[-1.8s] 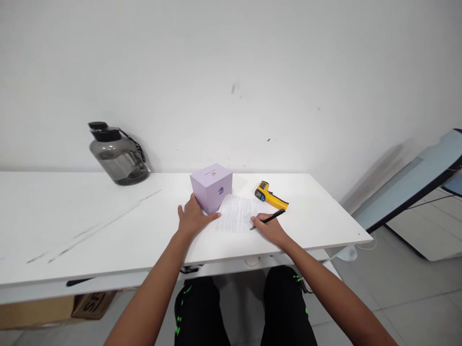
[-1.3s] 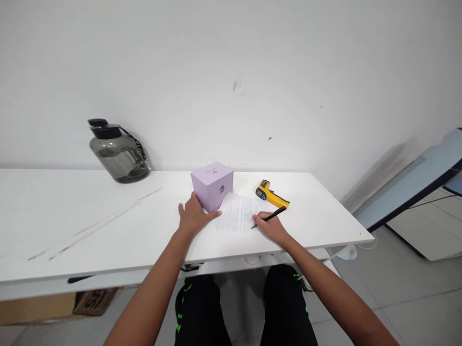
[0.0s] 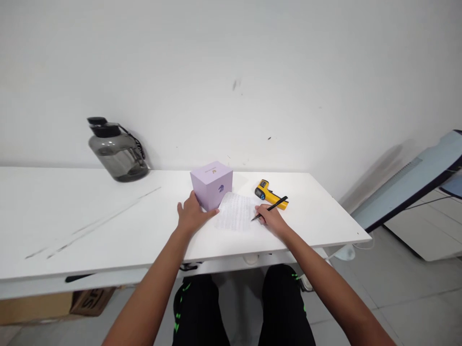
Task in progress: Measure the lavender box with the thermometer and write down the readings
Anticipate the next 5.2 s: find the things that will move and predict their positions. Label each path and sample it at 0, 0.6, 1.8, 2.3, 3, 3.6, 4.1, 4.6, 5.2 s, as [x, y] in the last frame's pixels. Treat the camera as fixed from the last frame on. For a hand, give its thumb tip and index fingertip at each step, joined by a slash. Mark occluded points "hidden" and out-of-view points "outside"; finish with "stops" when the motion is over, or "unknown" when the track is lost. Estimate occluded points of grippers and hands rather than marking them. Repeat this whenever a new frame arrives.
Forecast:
lavender box: [212, 185] [210, 186] [202, 184] stops
yellow infrared thermometer: [269, 193] [269, 193] [257, 177] [225, 199] [229, 197] [230, 197] [232, 195] [237, 187] [238, 188]
black pen: [270, 209] [238, 214] [229, 217] stops
left hand: [217, 209]/[200, 195] [214, 209]/[197, 194] [203, 197]/[189, 193] [206, 199]/[190, 191] [208, 200]/[191, 190] [209, 201]/[192, 190] stops
right hand: [255, 205]/[257, 215] [242, 206]/[235, 199] [251, 186]/[262, 177] [232, 189]/[217, 198] [237, 187]/[220, 196] [239, 188]/[221, 198] [244, 188]/[226, 198] [245, 189]/[231, 192] [249, 188]/[234, 194]

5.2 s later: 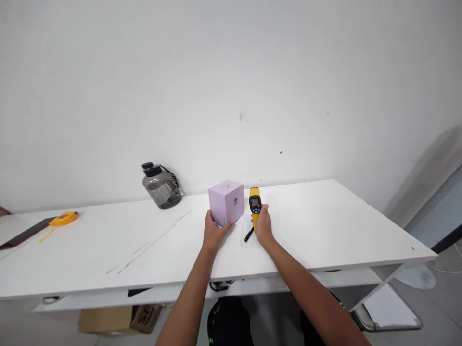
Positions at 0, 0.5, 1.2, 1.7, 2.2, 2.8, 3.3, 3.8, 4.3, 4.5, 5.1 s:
yellow infrared thermometer: [255, 204] [257, 205] [261, 207] [261, 206] [303, 200] [303, 203] stops
black pen: [249, 235] [249, 235] [249, 235] [249, 235] [249, 235] [249, 235] [246, 233] [287, 244] [286, 236] stops

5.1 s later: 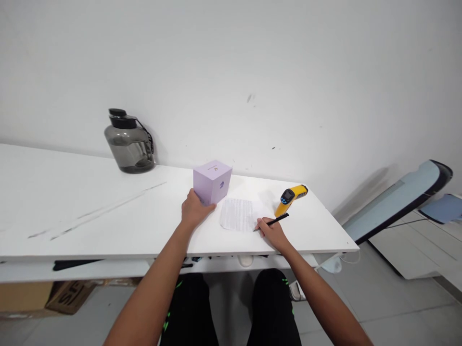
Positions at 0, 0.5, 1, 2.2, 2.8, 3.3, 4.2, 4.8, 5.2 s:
lavender box: [212, 183] [212, 182] [211, 182] [212, 182] [210, 181] [208, 180] [199, 174] [200, 175] [202, 177]
left hand: [214, 204]/[198, 192] [214, 204]/[198, 192] [214, 204]/[198, 192] [214, 204]/[198, 192] [215, 203]/[195, 189] [214, 199]/[190, 184] [208, 193]/[183, 183] [210, 194]/[186, 185] [212, 196]/[188, 186]
right hand: [258, 219]/[257, 231] [259, 218]/[257, 230] [259, 218]/[258, 230] [260, 218]/[258, 230] [260, 217]/[258, 229] [259, 217]/[257, 230] [259, 217]/[257, 229] [263, 214]/[257, 218] [261, 214]/[257, 217]

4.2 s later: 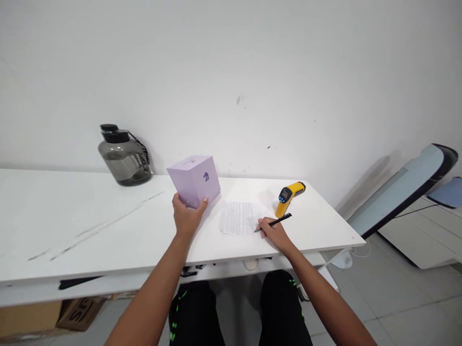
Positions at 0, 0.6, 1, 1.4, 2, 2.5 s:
lavender box: [195, 181] [196, 182] [198, 183] [201, 184] stops
black pen: [274, 222] [276, 222] [275, 222] [274, 223] [276, 222] [261, 228]
right hand: [259, 219]/[258, 231] [263, 215]/[257, 220] [261, 216]/[257, 219] [260, 217]/[257, 220] [261, 216]/[258, 217] [259, 221]/[257, 213]

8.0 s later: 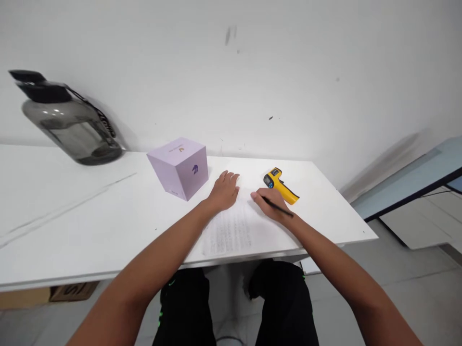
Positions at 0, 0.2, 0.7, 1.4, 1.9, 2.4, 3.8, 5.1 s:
lavender box: [180, 168] [180, 168] [180, 168] [180, 168] [180, 168] [180, 168] [180, 168] [201, 166]
yellow infrared thermometer: [279, 185] [279, 185] [279, 185] [279, 185] [279, 185] [279, 185] [279, 185] [270, 164]
black pen: [275, 206] [268, 194] [267, 191] [266, 190] [266, 189] [266, 189] [250, 200] [253, 219]
left hand: [237, 188]/[239, 177] [241, 188]/[241, 173] [241, 189]/[240, 178] [241, 190]/[241, 184] [241, 190]/[241, 184] [242, 190]/[241, 184] [239, 189]/[241, 177] [208, 179]/[185, 170]
right hand: [251, 196]/[253, 204] [250, 185]/[246, 192] [247, 190]/[250, 200] [247, 190]/[251, 200] [247, 190]/[253, 201] [249, 189]/[253, 200] [250, 194]/[242, 188] [267, 156]/[262, 155]

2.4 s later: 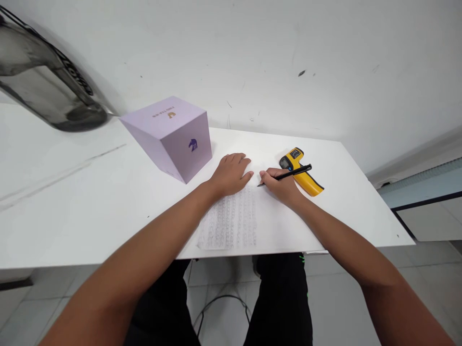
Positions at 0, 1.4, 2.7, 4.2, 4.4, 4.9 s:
lavender box: [173, 137] [173, 137] [201, 138] stops
yellow infrared thermometer: [299, 171] [299, 171] [299, 142] [242, 161] stops
black pen: [285, 175] [263, 188] [277, 237] stops
left hand: [251, 172]/[251, 164] [248, 170]/[251, 155] [210, 155]/[182, 142] [203, 144]/[176, 126] stops
right hand: [261, 172]/[264, 185] [261, 178]/[252, 169] [296, 128]/[284, 128] [227, 158]/[230, 146] stops

